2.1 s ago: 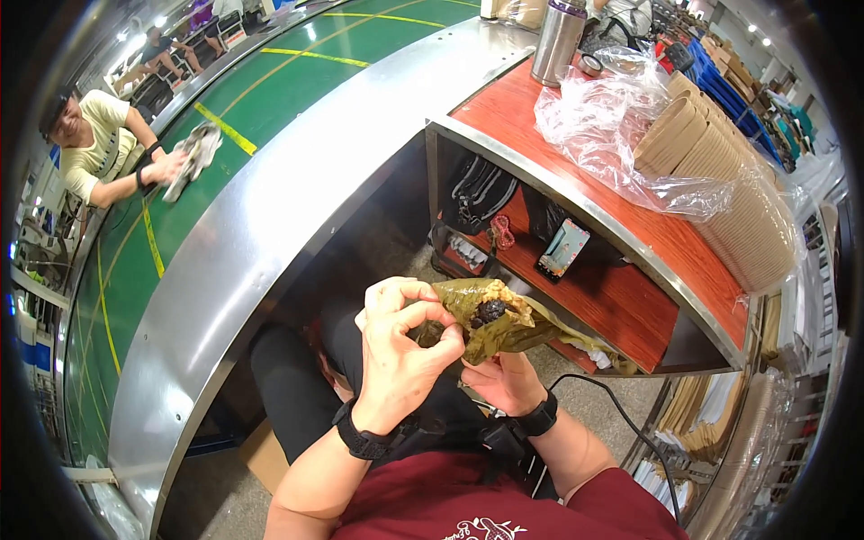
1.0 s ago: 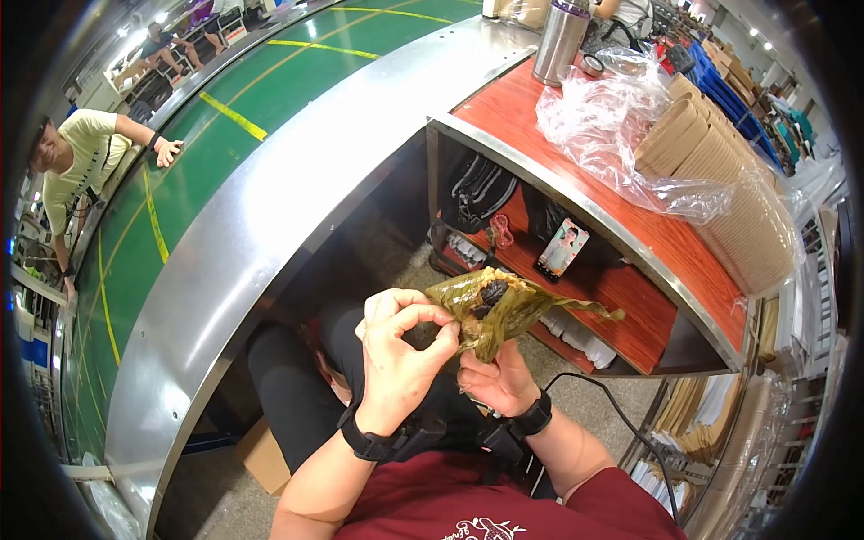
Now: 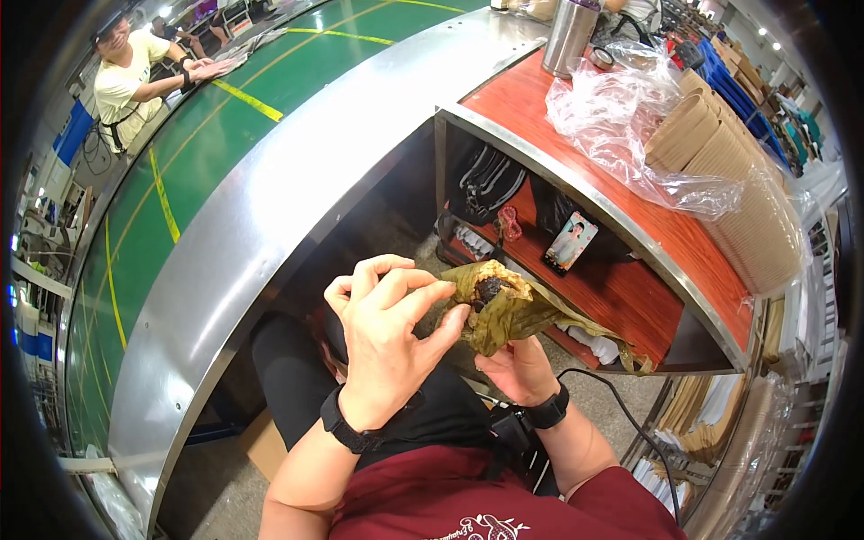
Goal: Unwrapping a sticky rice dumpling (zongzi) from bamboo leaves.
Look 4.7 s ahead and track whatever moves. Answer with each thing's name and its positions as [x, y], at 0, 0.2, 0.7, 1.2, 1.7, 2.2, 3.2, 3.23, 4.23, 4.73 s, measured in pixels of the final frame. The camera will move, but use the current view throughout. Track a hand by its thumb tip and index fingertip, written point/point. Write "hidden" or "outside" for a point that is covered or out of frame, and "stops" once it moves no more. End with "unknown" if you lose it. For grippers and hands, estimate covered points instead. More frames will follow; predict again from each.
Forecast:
leaf-wrapped sticky rice dumpling: [495, 302] [496, 304] [496, 313] [502, 295] [511, 302] [493, 295] [489, 289] [489, 289] [505, 286] [504, 295]
left hand: [447, 309]/[446, 293] [446, 306]/[445, 292] [430, 310]/[433, 304] [437, 318]/[432, 311] [460, 353]/[468, 340] [464, 337]/[460, 319] [468, 324]/[480, 318] [469, 326]/[480, 319] [468, 361]/[471, 344] [477, 341]/[483, 329]
right hand: [524, 322]/[487, 301] [549, 329]/[500, 314] [521, 319]/[475, 296] [505, 317]/[492, 328] [510, 317]/[483, 319] [503, 324]/[489, 324] [495, 334]/[487, 320] [494, 331]/[486, 317] [515, 311]/[501, 328] [525, 322]/[486, 307]

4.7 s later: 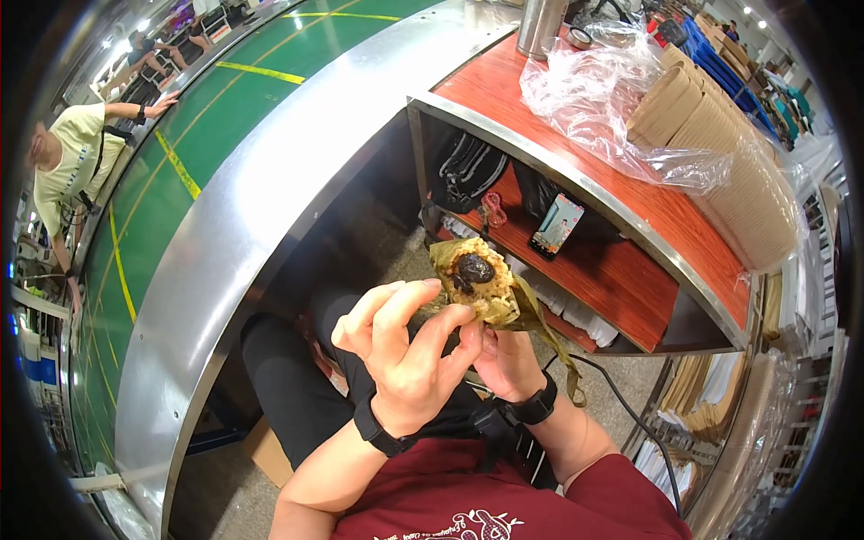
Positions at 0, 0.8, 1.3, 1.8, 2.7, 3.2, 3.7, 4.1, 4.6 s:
leaf-wrapped sticky rice dumpling: [479, 282] [475, 283] [471, 279] [470, 282] [471, 285] [462, 293] [487, 391] [532, 457] [536, 461]
left hand: [454, 331]/[456, 318] [470, 344]/[461, 352] [454, 310]/[473, 306] [452, 329]/[459, 322] [450, 347]/[457, 338] [453, 375]/[464, 365] [387, 419]/[334, 350] [381, 393]/[368, 349] [378, 385]/[372, 351]
right hand: [503, 309]/[464, 295] [496, 316]/[479, 310] [495, 315]/[493, 334] [490, 331]/[481, 319] [490, 331]/[481, 315] [487, 328]/[467, 316] [493, 396]/[482, 370] [544, 489]/[502, 453] [554, 479]/[516, 452]

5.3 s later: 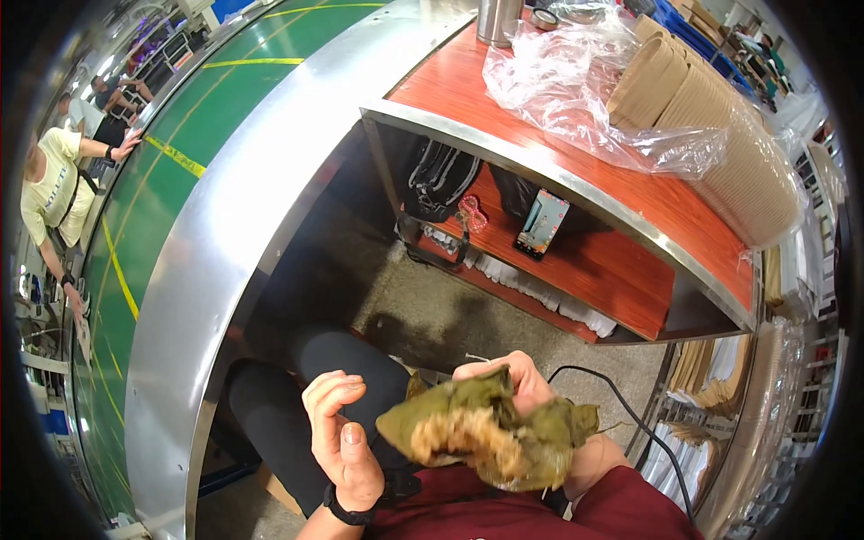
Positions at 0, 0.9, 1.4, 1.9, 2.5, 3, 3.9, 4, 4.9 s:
leaf-wrapped sticky rice dumpling: [479, 432] [480, 473] [461, 463] [458, 440] [459, 412] [460, 340] [434, 371] stops
left hand: [354, 430]/[356, 393] [373, 473]/[363, 375] [418, 464]/[421, 416] [402, 437]/[419, 398] [405, 387]/[409, 342] [387, 385]/[375, 367] [392, 378]/[363, 348] [391, 379]/[361, 350] [387, 385]/[379, 362]
right hand: [482, 418]/[455, 407] [490, 462]/[457, 441] [471, 454]/[455, 444] [457, 423]/[441, 423] [498, 385]/[442, 381] [468, 344]/[452, 351] [463, 381]/[433, 359] [462, 380]/[433, 361] [457, 372]/[430, 360]

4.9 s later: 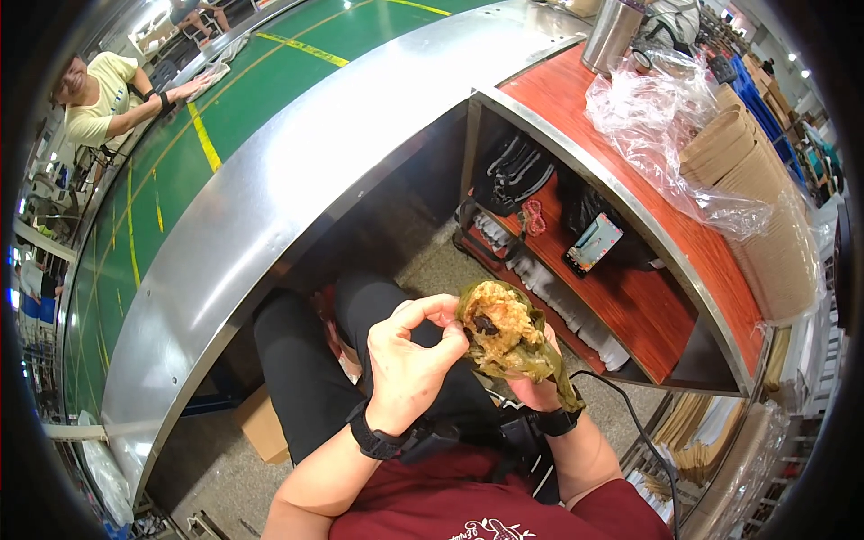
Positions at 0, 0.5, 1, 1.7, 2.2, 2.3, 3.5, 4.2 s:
leaf-wrapped sticky rice dumpling: [502, 331] [506, 326] [527, 367] [546, 308] [535, 310] [534, 310] [544, 332] [527, 399]
left hand: [454, 329]/[453, 305] [408, 303]/[422, 287] [454, 310]/[467, 301] [449, 320]/[450, 286] [464, 308]/[479, 288] [461, 309]/[477, 289] [477, 322]/[468, 272] [461, 380]/[460, 341]
right hand: [519, 334]/[494, 319] [530, 322]/[502, 315] [564, 348]/[512, 327] [565, 309]/[531, 300] [553, 312]/[517, 316] [549, 311]/[515, 314] [564, 336]/[520, 296] [523, 386]/[504, 358]

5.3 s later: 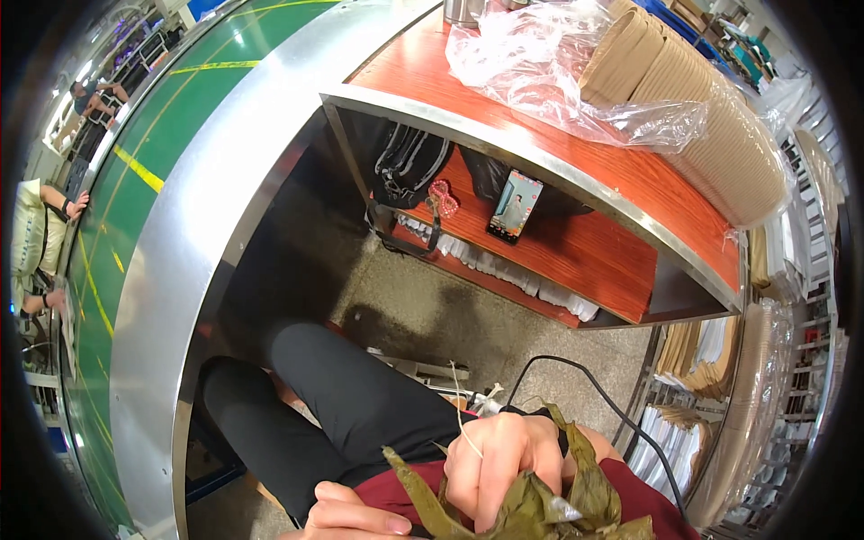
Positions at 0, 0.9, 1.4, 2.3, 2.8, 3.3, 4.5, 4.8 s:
leaf-wrapped sticky rice dumpling: [553, 513] [428, 348] [414, 345] [408, 346] [413, 340] [399, 337] [421, 342] [440, 333]
left hand: outside [340, 436]/[286, 402] [409, 428]/[419, 435] [431, 451]/[452, 435] [445, 445]/[458, 426] [415, 445]/[414, 438] [447, 458]/[442, 467] [361, 489]/[287, 447]
right hand: [544, 534]/[502, 523] [443, 363]/[424, 337] [433, 357]/[412, 341] [423, 354]/[406, 340] [432, 351]/[413, 346] [432, 374]/[405, 351] [435, 374]/[409, 349] [461, 349]/[431, 327]

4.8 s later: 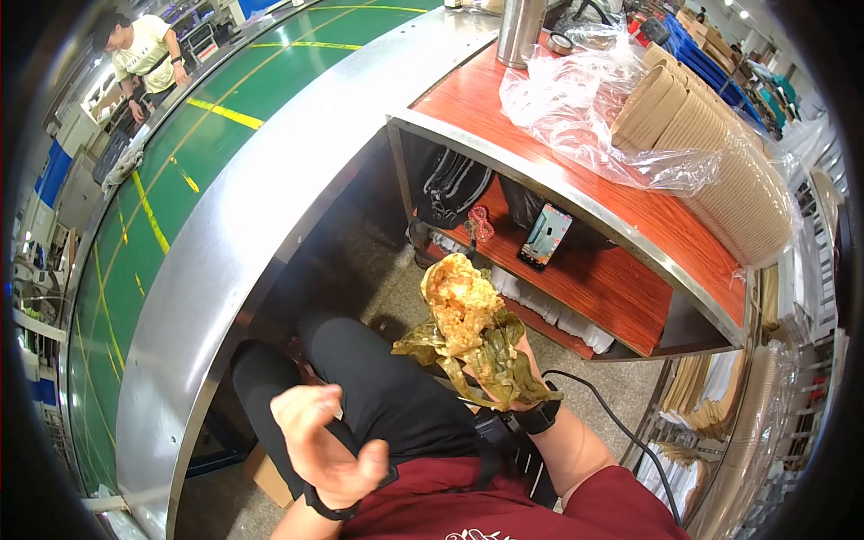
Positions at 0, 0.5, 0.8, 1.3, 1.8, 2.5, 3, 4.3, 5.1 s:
leaf-wrapped sticky rice dumpling: [468, 324] [486, 354] [485, 347] [441, 426] [478, 468] [468, 457] [454, 440] [442, 424] [483, 479]
left hand: [388, 444]/[331, 399] [289, 372]/[320, 350] [335, 329]/[364, 318] [350, 328]/[374, 318] [363, 336]/[378, 325] [356, 342]/[368, 328] [354, 335]/[364, 323] [341, 327]/[368, 318] [371, 349]/[381, 335]
right hand: [484, 339]/[461, 319] [514, 326]/[460, 329] [533, 341]/[476, 318] [466, 420]/[440, 401] [502, 457]/[467, 437] [490, 450]/[459, 438] [474, 428]/[444, 424] [502, 461]/[434, 387] [503, 470]/[483, 452]

